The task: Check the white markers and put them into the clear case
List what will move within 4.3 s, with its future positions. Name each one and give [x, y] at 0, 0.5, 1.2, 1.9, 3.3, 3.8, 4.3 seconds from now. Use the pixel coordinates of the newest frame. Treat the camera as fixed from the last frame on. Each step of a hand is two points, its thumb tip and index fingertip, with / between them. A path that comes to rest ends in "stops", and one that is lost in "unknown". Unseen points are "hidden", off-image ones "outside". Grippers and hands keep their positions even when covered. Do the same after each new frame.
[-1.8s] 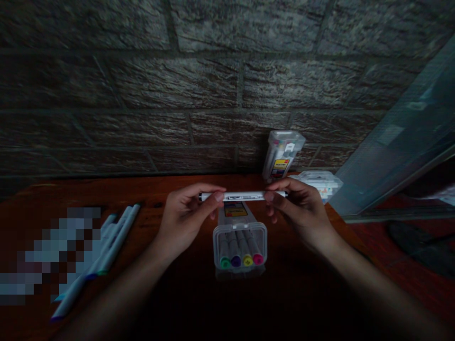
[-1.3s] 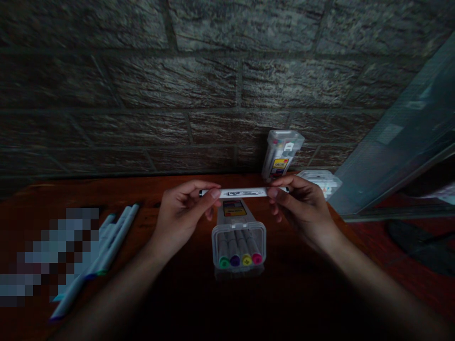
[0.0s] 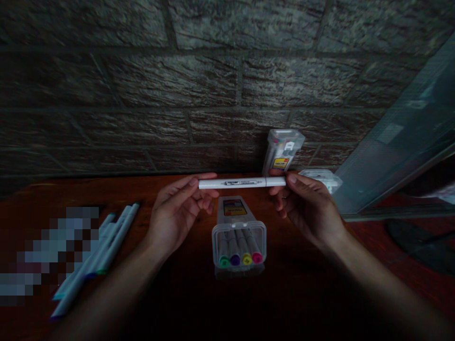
white marker with black ends: [242, 183] [241, 185] [243, 193] [244, 192] [243, 187] stops
left hand: [201, 179]/[215, 175] [207, 181]/[215, 175] [227, 195]/[223, 189] [226, 195]/[224, 188] [205, 185]/[216, 176] [202, 182]/[216, 175] [203, 179]/[215, 174]
right hand: [286, 176]/[273, 174] [279, 181]/[271, 175] [263, 194]/[268, 192] [267, 192]/[267, 185] [282, 181]/[272, 178] [286, 178]/[274, 176] [285, 178]/[274, 176]

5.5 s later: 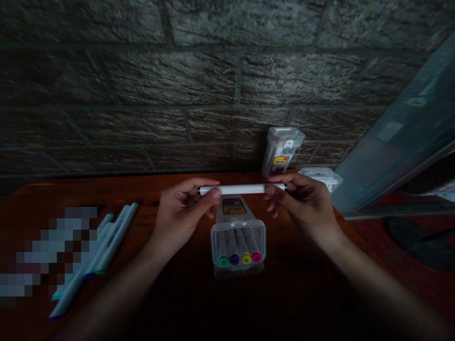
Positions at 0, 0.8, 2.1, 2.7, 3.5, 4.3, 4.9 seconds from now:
white marker with black ends: [242, 189] [242, 192] [243, 181] [243, 180] [244, 182] [243, 193] [243, 191]
left hand: [223, 192]/[220, 185] [224, 194]/[220, 188] [205, 179]/[212, 175] [201, 178]/[211, 174] [212, 183]/[215, 176] [227, 197]/[218, 191] [224, 195]/[218, 189]
right hand: [265, 190]/[268, 183] [263, 192]/[267, 186] [283, 176]/[271, 171] [285, 174]/[273, 172] [277, 181]/[274, 178] [260, 196]/[270, 188] [263, 193]/[268, 187]

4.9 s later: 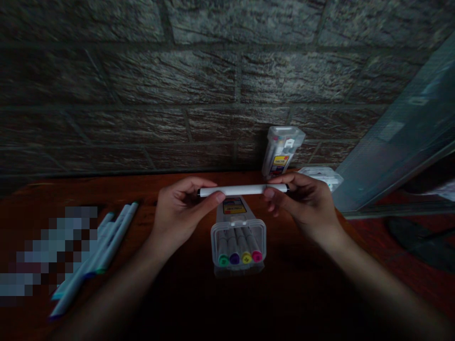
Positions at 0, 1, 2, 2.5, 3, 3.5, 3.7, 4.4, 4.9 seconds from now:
white marker with black ends: [243, 190] [242, 181] [242, 180] [242, 180] [244, 187] [243, 191] [243, 193] [242, 188] [241, 183]
left hand: [224, 195]/[218, 189] [202, 180]/[211, 174] [200, 178]/[210, 173] [207, 180]/[211, 173] [222, 190]/[216, 188] [226, 193]/[221, 191] [226, 193]/[221, 190] [220, 189]/[221, 184] [212, 181]/[217, 176]
right hand: [263, 192]/[268, 186] [283, 176]/[272, 172] [286, 172]/[274, 175] [280, 177]/[274, 176] [266, 188]/[271, 182] [263, 190]/[268, 186] [263, 192]/[266, 187] [267, 186]/[267, 184] [274, 180]/[270, 177]

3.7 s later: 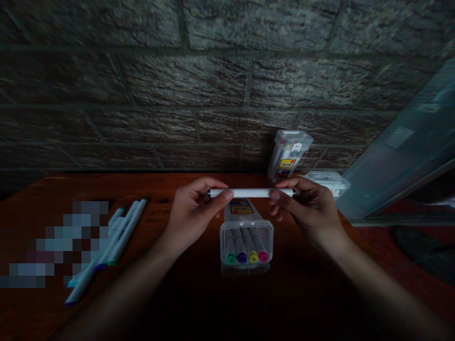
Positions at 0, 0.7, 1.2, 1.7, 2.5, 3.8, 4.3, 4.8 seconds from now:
white marker with black ends: [252, 193] [251, 189] [251, 183] [252, 181] [252, 182] [253, 189] [252, 194] [252, 190]
left hand: [235, 192]/[230, 190] [229, 188]/[230, 184] [222, 180]/[226, 175] [215, 177]/[224, 172] [211, 178]/[223, 174] [236, 194]/[229, 186] [238, 199]/[230, 193] [233, 191]/[229, 186]
right hand: [272, 193]/[275, 188] [276, 188]/[276, 186] [284, 182]/[279, 179] [293, 177]/[283, 176] [295, 175]/[286, 181] [271, 193]/[278, 189] [268, 199]/[276, 189] [275, 191]/[277, 187]

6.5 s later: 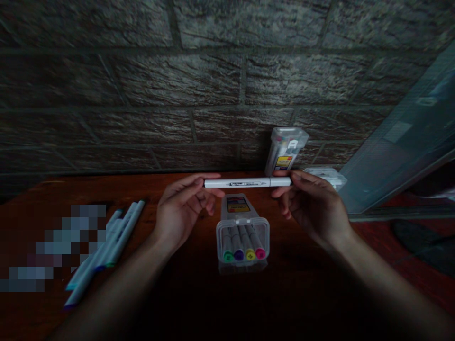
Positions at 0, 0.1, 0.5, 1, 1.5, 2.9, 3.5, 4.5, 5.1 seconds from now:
left hand: [206, 178]/[219, 175] [206, 179]/[219, 175] [207, 178]/[219, 176] [209, 177]/[219, 175] [226, 187]/[222, 183] [223, 187]/[224, 183] [229, 191]/[224, 187] stops
right hand: [289, 173]/[277, 174] [289, 173]/[277, 174] [289, 172]/[278, 176] [286, 174]/[278, 176] [272, 185]/[272, 179] [274, 185]/[273, 178] [271, 188]/[272, 184] [268, 191]/[273, 186] [268, 191]/[272, 187]

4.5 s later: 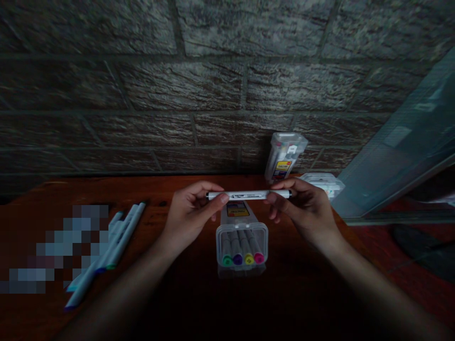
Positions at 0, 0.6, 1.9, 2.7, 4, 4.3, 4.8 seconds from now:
white marker with black ends: [248, 195] [248, 195] [248, 185] [247, 194] [247, 189] [247, 185] [247, 185]
left hand: [230, 196]/[226, 193] [229, 196]/[225, 192] [208, 185]/[219, 175] [228, 196]/[224, 191] [220, 187]/[223, 183] [214, 184]/[221, 178] [208, 184]/[219, 177]
right hand: [268, 196]/[272, 191] [267, 196]/[271, 192] [289, 185]/[277, 177] [268, 197]/[273, 191] [279, 186]/[273, 185] [285, 182]/[274, 179] [289, 181]/[275, 177]

